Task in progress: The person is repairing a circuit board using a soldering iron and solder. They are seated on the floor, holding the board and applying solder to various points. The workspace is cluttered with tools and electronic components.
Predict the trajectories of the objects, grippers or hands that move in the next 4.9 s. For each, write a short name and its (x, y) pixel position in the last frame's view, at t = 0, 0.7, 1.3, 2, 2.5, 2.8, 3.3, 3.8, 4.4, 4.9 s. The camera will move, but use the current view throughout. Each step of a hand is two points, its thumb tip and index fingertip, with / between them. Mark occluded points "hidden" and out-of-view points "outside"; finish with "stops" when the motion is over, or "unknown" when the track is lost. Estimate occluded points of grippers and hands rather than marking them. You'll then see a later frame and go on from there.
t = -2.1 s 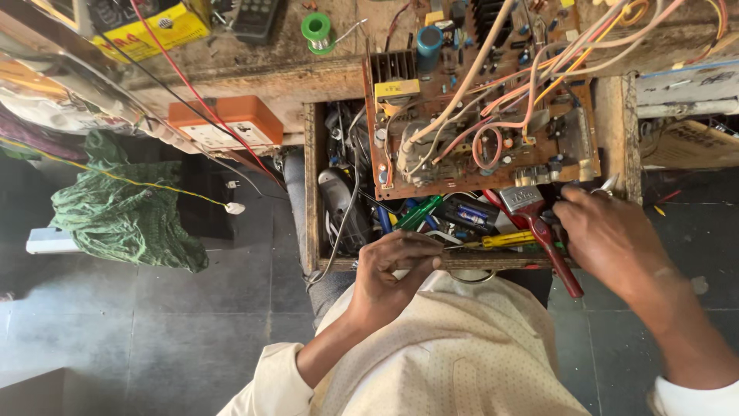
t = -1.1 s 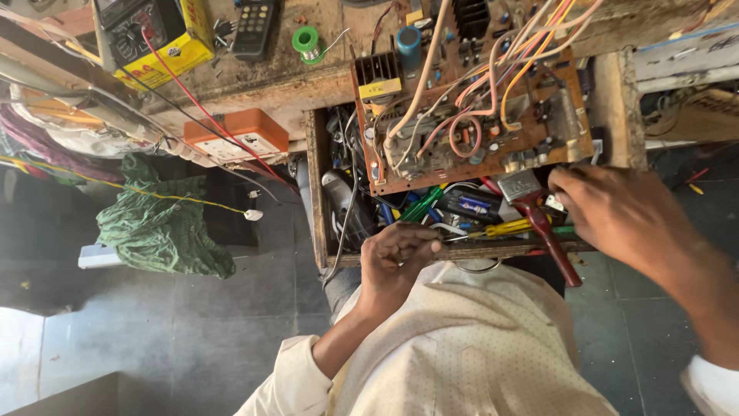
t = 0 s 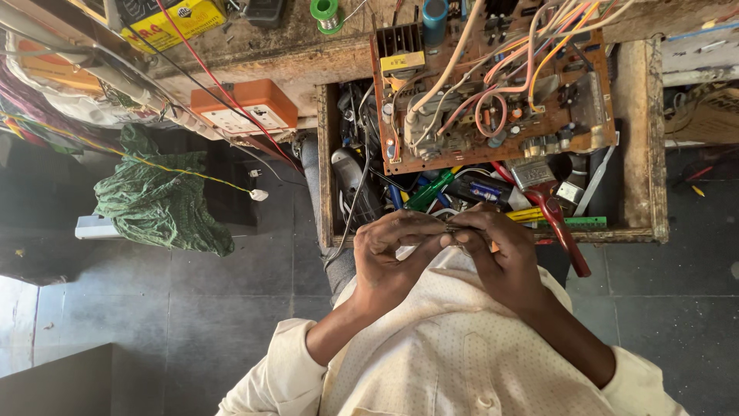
small orange capacitor: (450, 232) (455, 238) (457, 242) (464, 240) (464, 239) (465, 234) (458, 235) (446, 218) (445, 225) (439, 221)
left hand: (447, 239)/(446, 225) (451, 248)/(456, 235) (454, 251)/(455, 238) (461, 250)/(459, 241) (460, 248)/(460, 234) (458, 247)/(457, 234) (453, 242)/(453, 233) (439, 228)/(435, 218) stops
right hand: (459, 232)/(456, 218) (462, 234)/(463, 231) (459, 241)/(460, 230) (463, 243)/(466, 230) (463, 234)/(463, 229) (470, 234)/(467, 224) (462, 231)/(459, 224) (472, 227)/(458, 215) (457, 231)/(448, 235) (478, 217)/(472, 225)

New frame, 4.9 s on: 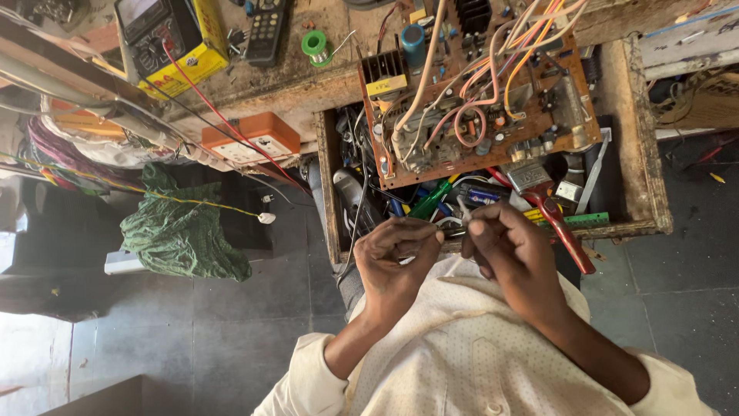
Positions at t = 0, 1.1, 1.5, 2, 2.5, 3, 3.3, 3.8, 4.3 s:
red-handled paintbrush: (551, 211) (551, 211) (551, 211) (551, 211) (551, 211) (586, 208) (530, 225) (516, 225) (514, 228)
metal tweezers: (466, 216) (615, 186) (621, 161) (602, 185) (599, 193) (598, 171) (605, 176) hidden hidden
left hand: (438, 236)/(434, 230) (450, 232)/(449, 223) (557, 291)/(576, 285) (564, 283)/(594, 280) (570, 271)/(578, 260) (579, 238)/(620, 219) (523, 242)/(544, 219) (502, 240)/(523, 212) (501, 241)/(524, 225)
right hand: (476, 224)/(471, 232) (613, 202)/(608, 196) (626, 179)/(615, 189) (610, 203)/(604, 182) (641, 200)/(613, 196) (633, 171)/(591, 158) (624, 177)/(612, 173) (627, 157)/(635, 171) (640, 218)/(633, 210)

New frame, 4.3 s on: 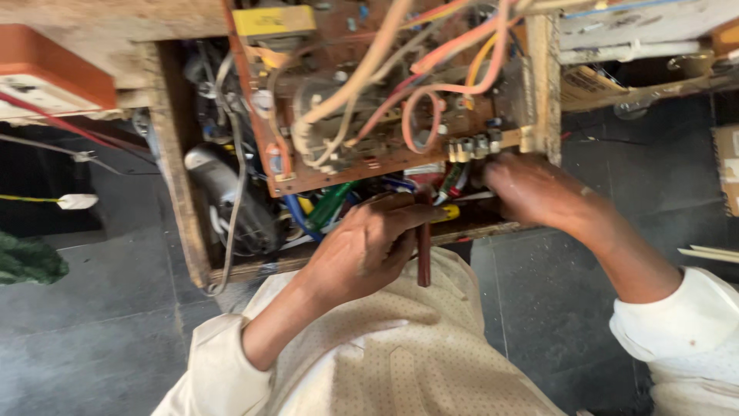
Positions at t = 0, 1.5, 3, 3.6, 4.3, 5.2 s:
red-handled paintbrush: (424, 222) (489, 174) stops
small orange capacitor: hidden (482, 189) (454, 201) (451, 204) (455, 207) (445, 198)
left hand: (410, 237)/(435, 220) (465, 194)/(473, 193) (447, 212)/(450, 204) (456, 220)/(455, 207) (453, 226)/(460, 206) (449, 212)/(446, 201)
right hand: (515, 199)/(511, 191) (492, 201)/(491, 186) (457, 204)/(463, 194) (458, 199)/(469, 197) (459, 204)/(468, 194) (471, 205)/(468, 178)

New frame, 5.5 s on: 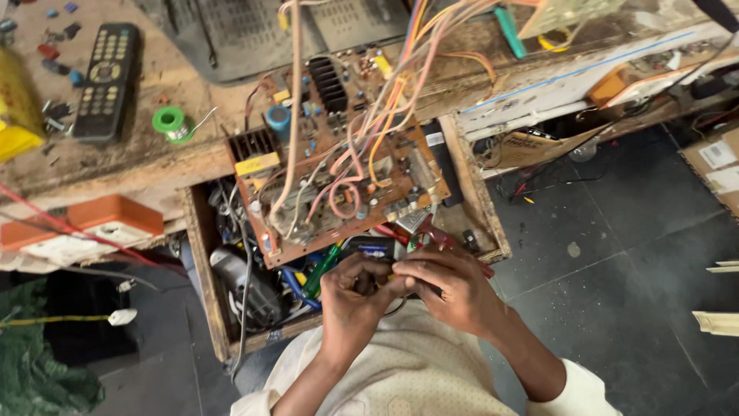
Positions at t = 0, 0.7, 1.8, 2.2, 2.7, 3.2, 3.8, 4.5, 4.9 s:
small orange capacitor: (393, 275) (468, 234) hidden hidden (434, 196) (379, 226) (387, 218) (385, 220) (359, 227)
left hand: (408, 280)/(392, 279) (406, 270)/(405, 274) (377, 267)/(393, 248) (383, 268)/(395, 250) (352, 247)/(364, 247) (347, 249)/(359, 247) (348, 249)/(359, 243) (345, 251)/(358, 244) (337, 249)/(346, 234)
right hand: (410, 283)/(400, 265) (478, 237)/(470, 228) (585, 49)/(587, 44) (547, 46)/(547, 39) (436, 201)/(434, 196) (374, 239)/(370, 224) (376, 230)/(377, 219) (374, 230)/(376, 221) (346, 245)/(343, 227)

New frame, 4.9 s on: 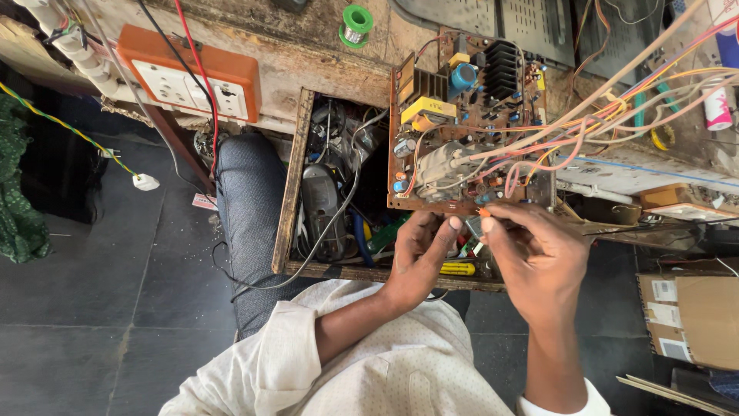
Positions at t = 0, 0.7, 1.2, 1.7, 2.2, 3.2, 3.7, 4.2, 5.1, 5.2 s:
small orange capacitor: (485, 213) (473, 208) (474, 207) stops
left hand: (455, 222)/(463, 213) (457, 226)/(462, 211) (459, 227)/(464, 209) (460, 226)/(468, 212) (457, 227)/(466, 209) (434, 215)/(461, 194) (455, 228)/(469, 218) (457, 230)/(471, 219) stops
right hand: (487, 223)/(493, 206) (480, 214)/(483, 204) (476, 209)/(484, 203) (479, 207)/(484, 200) (476, 203)/(484, 204) (459, 246)/(460, 235) (496, 222)/(500, 213) (485, 215)/(490, 203) (486, 211)/(492, 206) (485, 210)/(492, 208)

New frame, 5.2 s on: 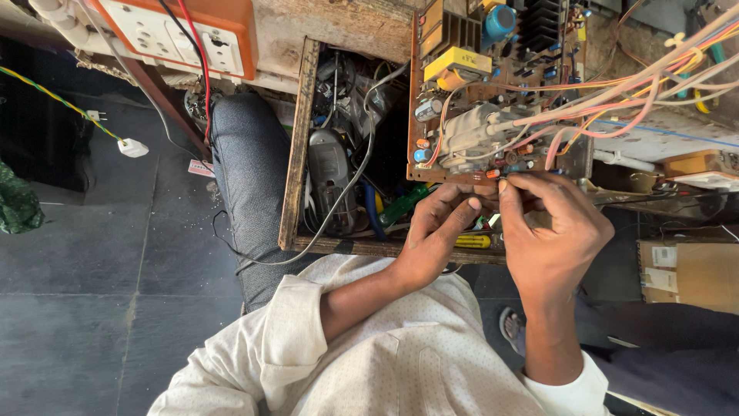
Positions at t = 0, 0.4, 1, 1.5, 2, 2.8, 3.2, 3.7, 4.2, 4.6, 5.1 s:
left hand: (475, 203)/(490, 189) (477, 202)/(492, 187) (472, 204)/(485, 199) (474, 202)/(488, 194) (477, 202)/(490, 193) (461, 204)/(473, 195) (460, 200)/(473, 187) stops
right hand: (506, 181)/(514, 180) (509, 181)/(515, 177) (585, 184)/(597, 174) (734, 109)/(738, 108) (715, 108)/(713, 105) (653, 188)/(654, 185) (494, 177)/(502, 171) (488, 179)/(496, 176) (493, 174)/(498, 174) (491, 173)/(502, 170) (488, 179)/(498, 170)

